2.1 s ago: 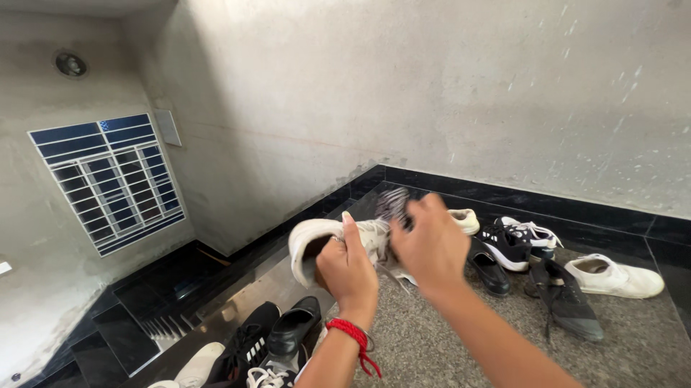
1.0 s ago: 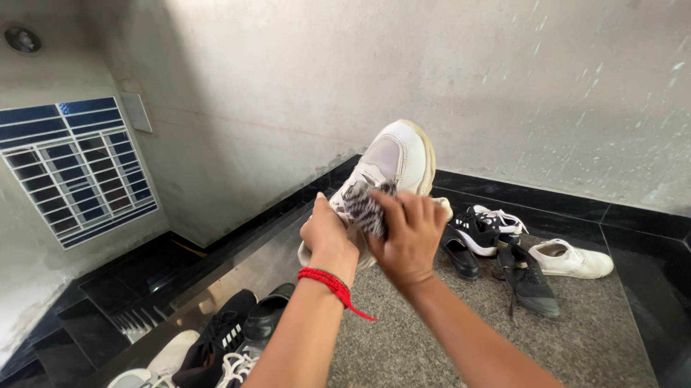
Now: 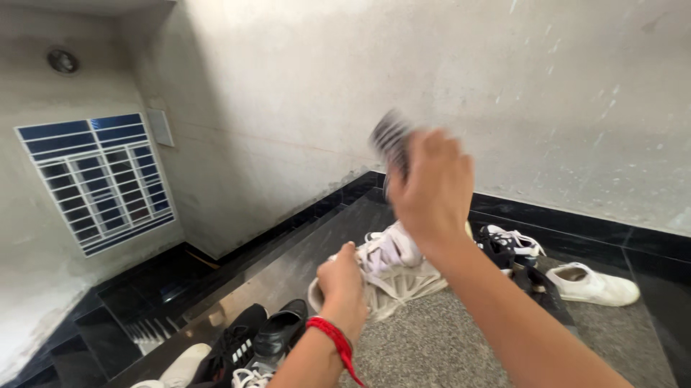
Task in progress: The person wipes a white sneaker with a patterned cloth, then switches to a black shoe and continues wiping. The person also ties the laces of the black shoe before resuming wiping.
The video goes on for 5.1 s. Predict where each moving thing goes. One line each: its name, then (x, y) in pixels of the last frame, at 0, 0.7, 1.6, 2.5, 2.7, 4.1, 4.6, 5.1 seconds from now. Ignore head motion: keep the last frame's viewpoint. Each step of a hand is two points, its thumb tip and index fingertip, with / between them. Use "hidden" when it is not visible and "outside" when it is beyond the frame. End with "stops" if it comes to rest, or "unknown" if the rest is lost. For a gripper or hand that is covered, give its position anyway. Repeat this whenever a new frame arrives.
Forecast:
white sneaker with pale lilac mesh: (383, 267) (376, 247) (388, 283) (369, 250) (363, 255) (369, 253) (365, 220) (364, 238)
black-and-white patterned cloth: (395, 144) (443, 206) (457, 266) (418, 198) (411, 201) (436, 190) (398, 234) (404, 189)
left hand: (349, 239)/(360, 250) (346, 217)/(355, 229) (349, 226)/(350, 247) (330, 228)/(338, 239) (327, 224)/(334, 243) (324, 228)/(335, 234) (369, 224)/(371, 214) (351, 216)/(367, 215)
right hand: (390, 167)/(409, 145) (441, 218)/(461, 218) (428, 291)/(445, 244) (417, 200)/(425, 201) (417, 197)/(427, 216) (420, 198)/(435, 187) (398, 235)/(405, 220) (399, 193)/(409, 179)

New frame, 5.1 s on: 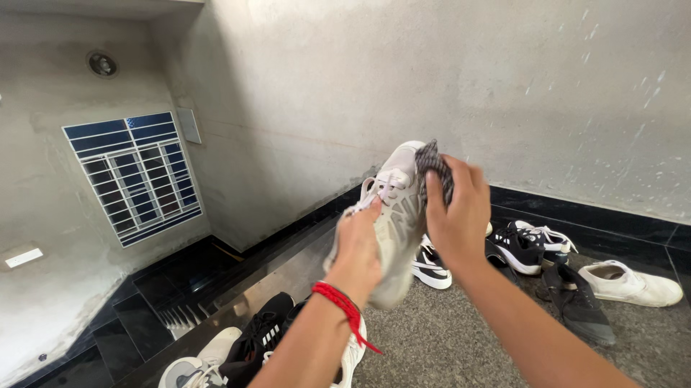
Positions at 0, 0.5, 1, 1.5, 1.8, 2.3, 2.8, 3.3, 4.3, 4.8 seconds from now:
white sneaker with pale lilac mesh: (391, 221) (404, 190) (385, 182) (373, 183) (383, 188) (361, 167) (364, 187) (378, 204) (385, 231) (352, 211)
black-and-white patterned cloth: (433, 172) (428, 178) (419, 220) (404, 221) (409, 152) (383, 240) (395, 283) (402, 298) (412, 225) (404, 185)
left hand: (379, 199)/(393, 199) (379, 185)/(390, 180) (358, 186)/(370, 177) (342, 180)/(356, 169) (351, 181)/(368, 172) (327, 178)/(338, 166) (328, 188)/(342, 177) (367, 178)/(374, 174) (380, 207)/(379, 228) (372, 178)/(379, 191)
right hand: (427, 177)/(437, 163) (425, 191)/(433, 184) (408, 242)/(414, 222) (403, 231)/(410, 216) (409, 159)/(419, 150) (376, 236)/(392, 235) (386, 282)/(393, 268) (387, 262)/(382, 262) (414, 226)/(420, 210) (396, 200)/(402, 188)

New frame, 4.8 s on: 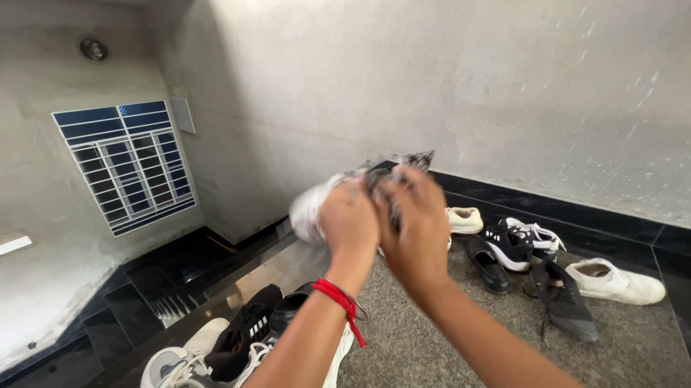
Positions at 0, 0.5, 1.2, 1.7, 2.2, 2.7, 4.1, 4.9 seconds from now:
white sneaker with pale lilac mesh: (337, 207) (336, 213) (359, 223) (375, 238) (406, 284) (390, 281) (386, 291) (387, 280)
black-and-white patterned cloth: (391, 181) (405, 188) (417, 189) (421, 186) (455, 183) (395, 178) (374, 187) (384, 225)
left hand: (359, 173)/(367, 186) (383, 176)/(374, 201) (369, 181)/(365, 214) (347, 184)/(359, 200) (402, 178)/(388, 217) (378, 174)/(377, 209) (354, 190)/(359, 220) (349, 190)/(358, 215)
right hand: (382, 196)/(389, 184) (406, 158)/(415, 176) (407, 175)/(416, 179) (407, 201)/(419, 176) (429, 184)/(456, 162) (405, 175)/(401, 159) (370, 186)/(382, 174) (378, 232)/(386, 220)

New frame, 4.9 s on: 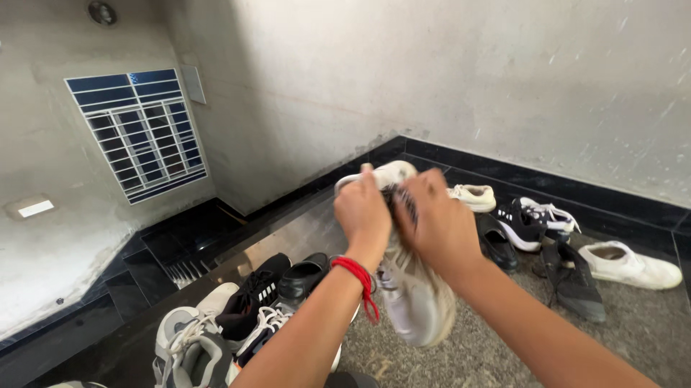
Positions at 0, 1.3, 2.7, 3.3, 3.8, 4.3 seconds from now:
white sneaker with pale lilac mesh: (402, 259) (453, 249) (377, 245) (391, 219) (401, 202) (391, 230)
black-and-white patterned cloth: (402, 203) (491, 232) (433, 202) (418, 211) (395, 265) (422, 226)
left hand: (366, 167)/(374, 193) (442, 231)/(447, 246) (357, 226)/(365, 235) (355, 206)/(370, 214) (362, 197)/(377, 202) (365, 212)/(374, 221)
right hand: (395, 209)/(404, 198) (475, 234)/(485, 223) (430, 193)/(440, 198) (418, 197)/(432, 196) (383, 269)/(398, 261) (422, 218)/(434, 216)

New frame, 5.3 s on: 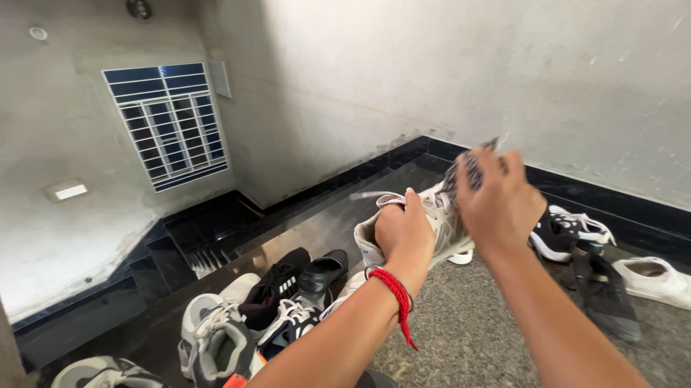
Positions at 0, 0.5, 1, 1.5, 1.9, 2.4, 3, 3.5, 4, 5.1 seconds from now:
white sneaker with pale lilac mesh: (426, 228) (434, 189) (408, 206) (413, 218) (404, 197) (417, 180) (422, 181) (399, 174) (302, 225) (140, 380)
black-and-white patterned cloth: (466, 175) (420, 197) (436, 178) (455, 167) (424, 180) (402, 253) (433, 195) (406, 238) (417, 263) (293, 326)
left hand: (410, 190)/(418, 219) (375, 178)/(389, 202) (375, 181)/(386, 203) (390, 178)/(394, 209) (371, 171)/(379, 195) (362, 172)/(380, 190) (367, 175)/(381, 194) (348, 178)/(359, 199) (311, 205)/(298, 198) (112, 369)/(121, 383)
right hand: (462, 164)/(477, 159) (406, 205)/(420, 198) (423, 174)/(440, 165) (454, 144)/(475, 146) (418, 174)/(442, 163) (385, 263)/(397, 251) (428, 192)/(443, 196) (401, 257)/(410, 249) (406, 268)/(407, 245) (277, 329)/(296, 299)

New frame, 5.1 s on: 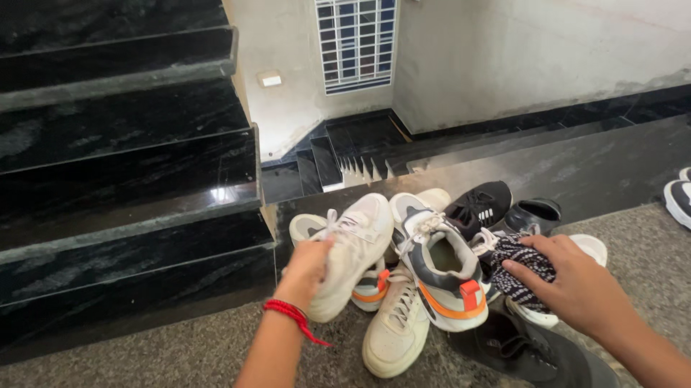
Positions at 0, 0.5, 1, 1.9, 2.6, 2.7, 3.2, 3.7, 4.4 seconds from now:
black-and-white patterned cloth: (521, 269) (524, 280) (523, 276) outside outside outside outside outside outside
left hand: (333, 235)/(335, 249) (307, 231)/(280, 252) (354, 220)/(336, 206) outside outside outside outside outside outside
right hand: (507, 265)/(527, 244) (511, 275)/(528, 253) (515, 266)/(531, 248) outside outside outside outside outside outside

